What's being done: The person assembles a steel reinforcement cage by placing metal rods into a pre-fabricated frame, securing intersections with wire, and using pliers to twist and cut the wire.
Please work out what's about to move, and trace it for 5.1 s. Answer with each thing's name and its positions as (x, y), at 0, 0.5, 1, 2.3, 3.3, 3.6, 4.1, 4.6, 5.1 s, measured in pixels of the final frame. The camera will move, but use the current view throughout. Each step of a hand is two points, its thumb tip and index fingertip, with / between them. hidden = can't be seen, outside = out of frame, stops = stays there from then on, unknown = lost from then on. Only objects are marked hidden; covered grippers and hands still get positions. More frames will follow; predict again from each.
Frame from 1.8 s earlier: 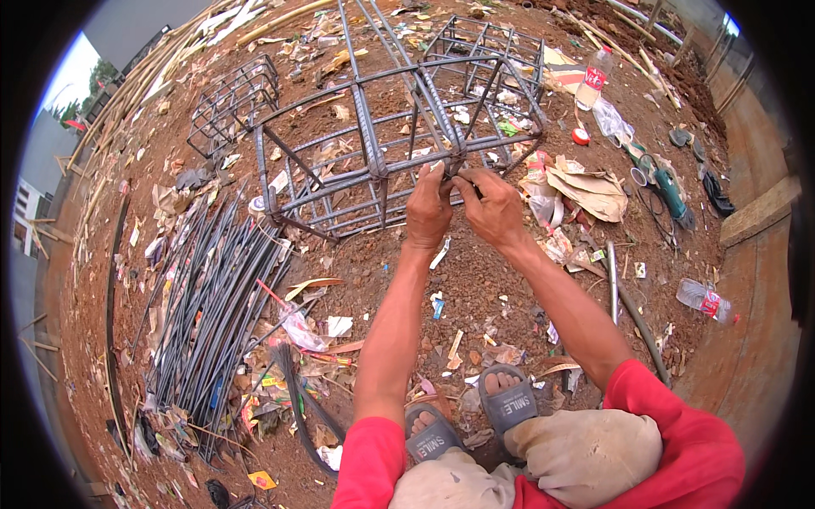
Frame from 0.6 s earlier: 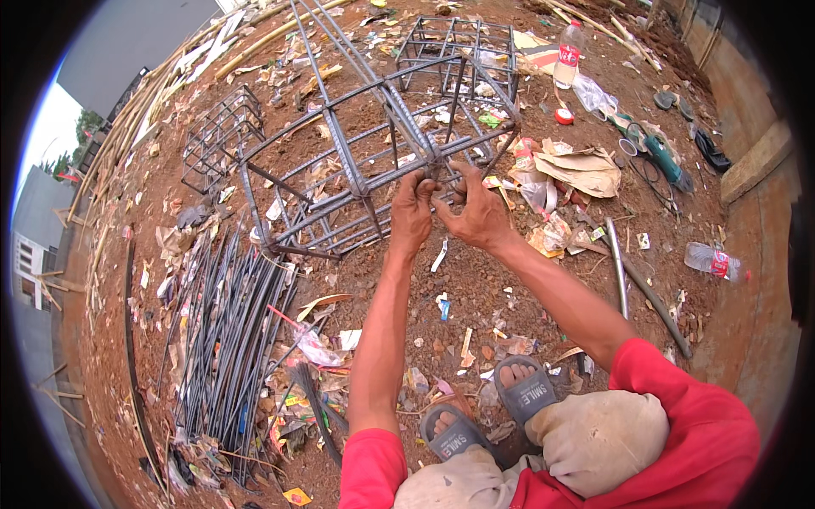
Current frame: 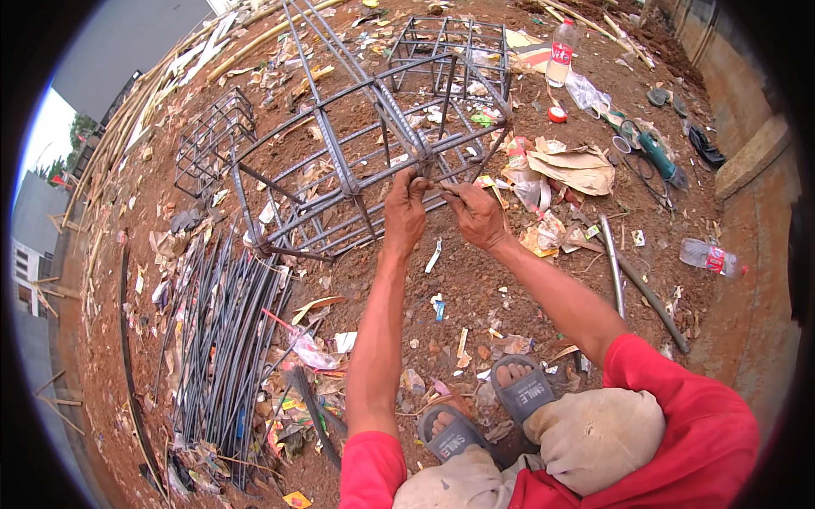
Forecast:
pliers with black and orange handles: (578, 361) (578, 361) (578, 361) (578, 361) (578, 361) (603, 322) (522, 215) (473, 186) (470, 189)
short piece of thin tie wire: (432, 185) (434, 186) (435, 176) (420, 182) (416, 174) (423, 173) stops
right hand: (446, 197)/(444, 186) (451, 193)/(446, 182) (443, 165)/(443, 178) (427, 193)/(427, 186) (575, 328)/(592, 314) (591, 317)/(596, 306) (533, 242)/(523, 222) (490, 208)/(483, 182) (489, 203)/(486, 189)

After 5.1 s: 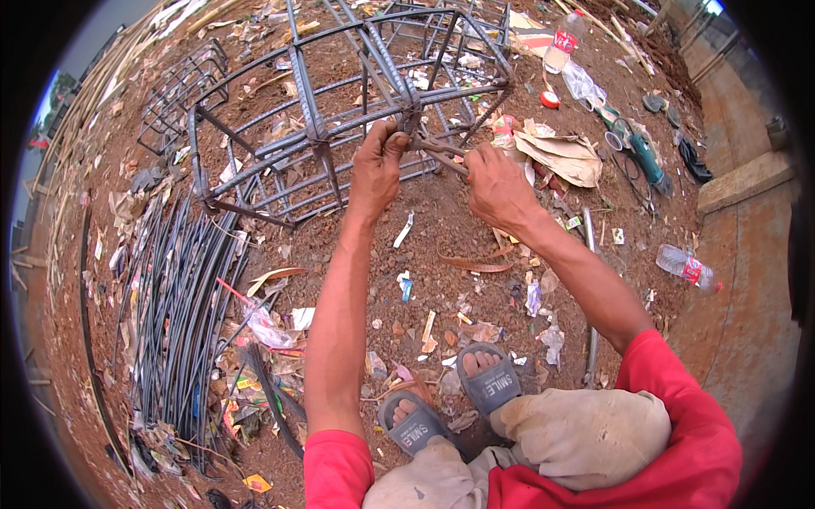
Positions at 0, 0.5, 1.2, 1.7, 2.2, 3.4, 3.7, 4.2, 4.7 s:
pliers with black and orange handles: (461, 160) (472, 208) (448, 195) (445, 194) (448, 205) (455, 192) (444, 197) (443, 197) (448, 204)
left hand: (405, 133)/(405, 137) (411, 141)/(407, 141) (404, 133)/(404, 136) (378, 129)/(394, 130) (395, 133)/(403, 133) (404, 132)/(406, 134) (401, 131)/(410, 136) (384, 123)/(406, 132) (392, 129)/(409, 132)
right hand: (477, 179)/(475, 163) (467, 206)/(438, 210) (445, 214)/(451, 202) (443, 211)/(443, 198) (435, 222)/(436, 227) (468, 231)/(472, 217) (442, 227)/(443, 220) (440, 220)/(442, 215) (462, 245)/(447, 250)

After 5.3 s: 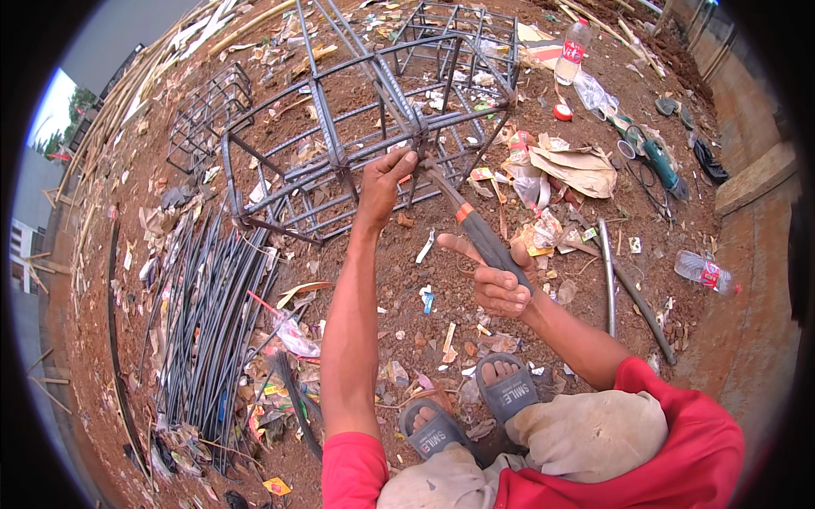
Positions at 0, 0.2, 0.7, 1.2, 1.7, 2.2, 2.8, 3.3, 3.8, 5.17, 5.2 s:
pliers with black and orange handles: (469, 218) (462, 220) (463, 223) (486, 261) (469, 263) (494, 292) (502, 298) stops
short piece of thin tie wire: (418, 158) (412, 159) (410, 162) (403, 171) (418, 229) (398, 293) (450, 324) (465, 310) (456, 186) (415, 175) (414, 172)
left hand: (410, 156)/(422, 157) (399, 155)/(414, 154) (399, 158)/(413, 154) (408, 178)/(394, 149) (422, 235)/(430, 222) (395, 294)/(395, 288) (451, 331)/(436, 317) (478, 333)/(473, 329) (413, 193)/(391, 168) (414, 184)/(403, 161) (414, 184)/(404, 161)
right hand: (524, 248)/(442, 241) (508, 255)/(438, 247) (502, 246)/(449, 241) (508, 305)/(469, 288) (509, 303)/(459, 296) (504, 319)/(498, 293) (458, 315)/(455, 319) (472, 283)/(463, 283) (464, 196)/(460, 181) (429, 180)/(420, 170) (429, 180)/(420, 170)

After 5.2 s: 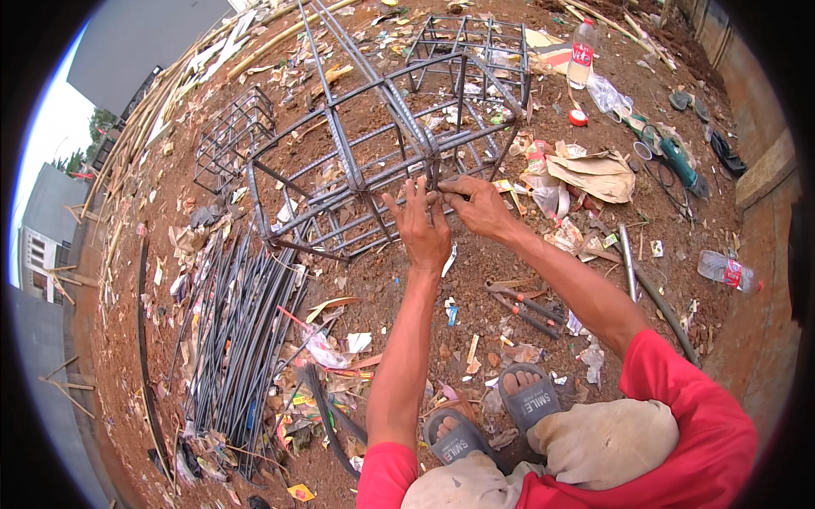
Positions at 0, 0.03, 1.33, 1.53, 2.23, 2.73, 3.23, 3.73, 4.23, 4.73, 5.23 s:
pliers with black and orange handles: (523, 308) (523, 308) (523, 308) (523, 308) (523, 308) (524, 296) (500, 205) (491, 202) (488, 238) (484, 220) (465, 230)
right hand: (449, 195)/(441, 186) (449, 195)/(441, 185) (455, 208)/(455, 200) (459, 192)/(457, 180) (483, 232)/(482, 226) (532, 313)/(530, 303) (521, 228)/(510, 199) (520, 218)/(508, 189) (491, 239)/(482, 237) (504, 241)/(508, 203) (462, 244)/(468, 235)

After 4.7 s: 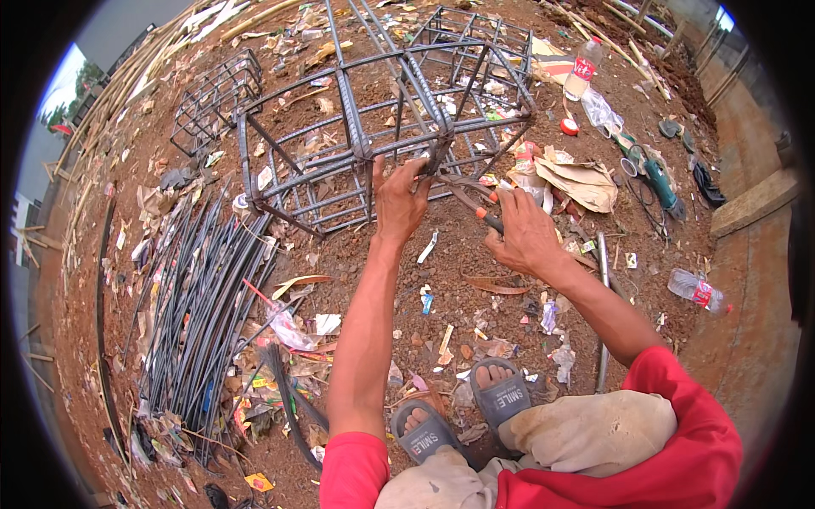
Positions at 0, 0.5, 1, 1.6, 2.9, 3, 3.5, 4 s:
pliers with black and orange handles: (484, 206) (456, 216) (452, 214) (474, 231) (477, 230) (480, 228) (479, 226) (476, 241)
short piece of thin tie wire: (430, 176) (429, 170) (431, 170) (434, 170) (485, 193) (480, 198) (472, 184) (457, 191)
left hand: (430, 179)/(427, 161) (425, 176)/(429, 160) (443, 165)/(437, 163) (430, 162)/(429, 156) (467, 184)/(481, 186) (467, 180)/(476, 195) (473, 179)/(477, 195) (461, 184)/(467, 199)
right hand: (493, 232)/(501, 195) (447, 231)/(452, 223) (440, 227)/(445, 217) (478, 241)/(445, 242) (496, 225)/(470, 262) (499, 226)/(475, 260) (482, 257)/(487, 241) (470, 266)/(472, 257)

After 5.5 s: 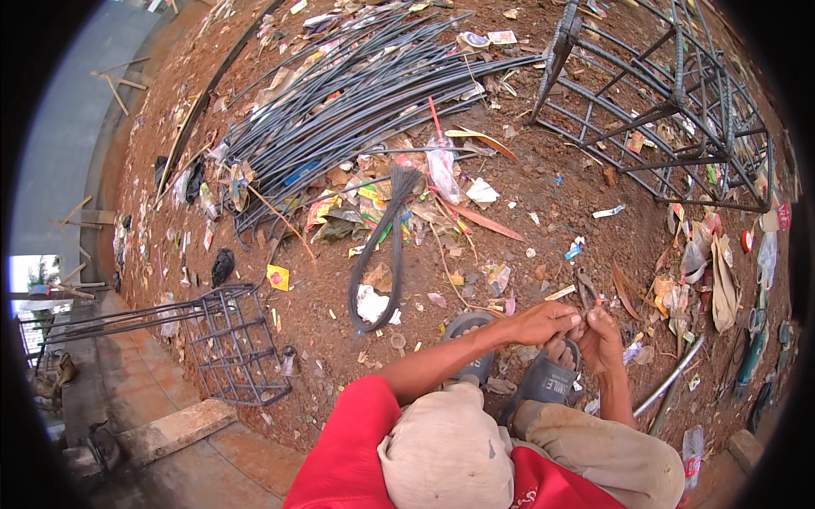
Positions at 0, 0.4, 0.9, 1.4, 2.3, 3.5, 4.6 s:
short piece of thin tie wire: (577, 318) (586, 312) (577, 291) (578, 299) (609, 292) (627, 294) (626, 281)
left hand: (577, 321)/(574, 334) (577, 326)/(575, 314) (564, 280)/(569, 302) (574, 301)/(576, 308) (576, 264)/(572, 227) (567, 330)/(572, 316) (584, 304)/(585, 286)
right hand: (591, 310)/(587, 314) (594, 315)/(588, 312) (588, 299)/(585, 297) (583, 303)/(584, 302) (613, 293)/(615, 294) (633, 294)/(628, 299) (628, 281)/(629, 288)

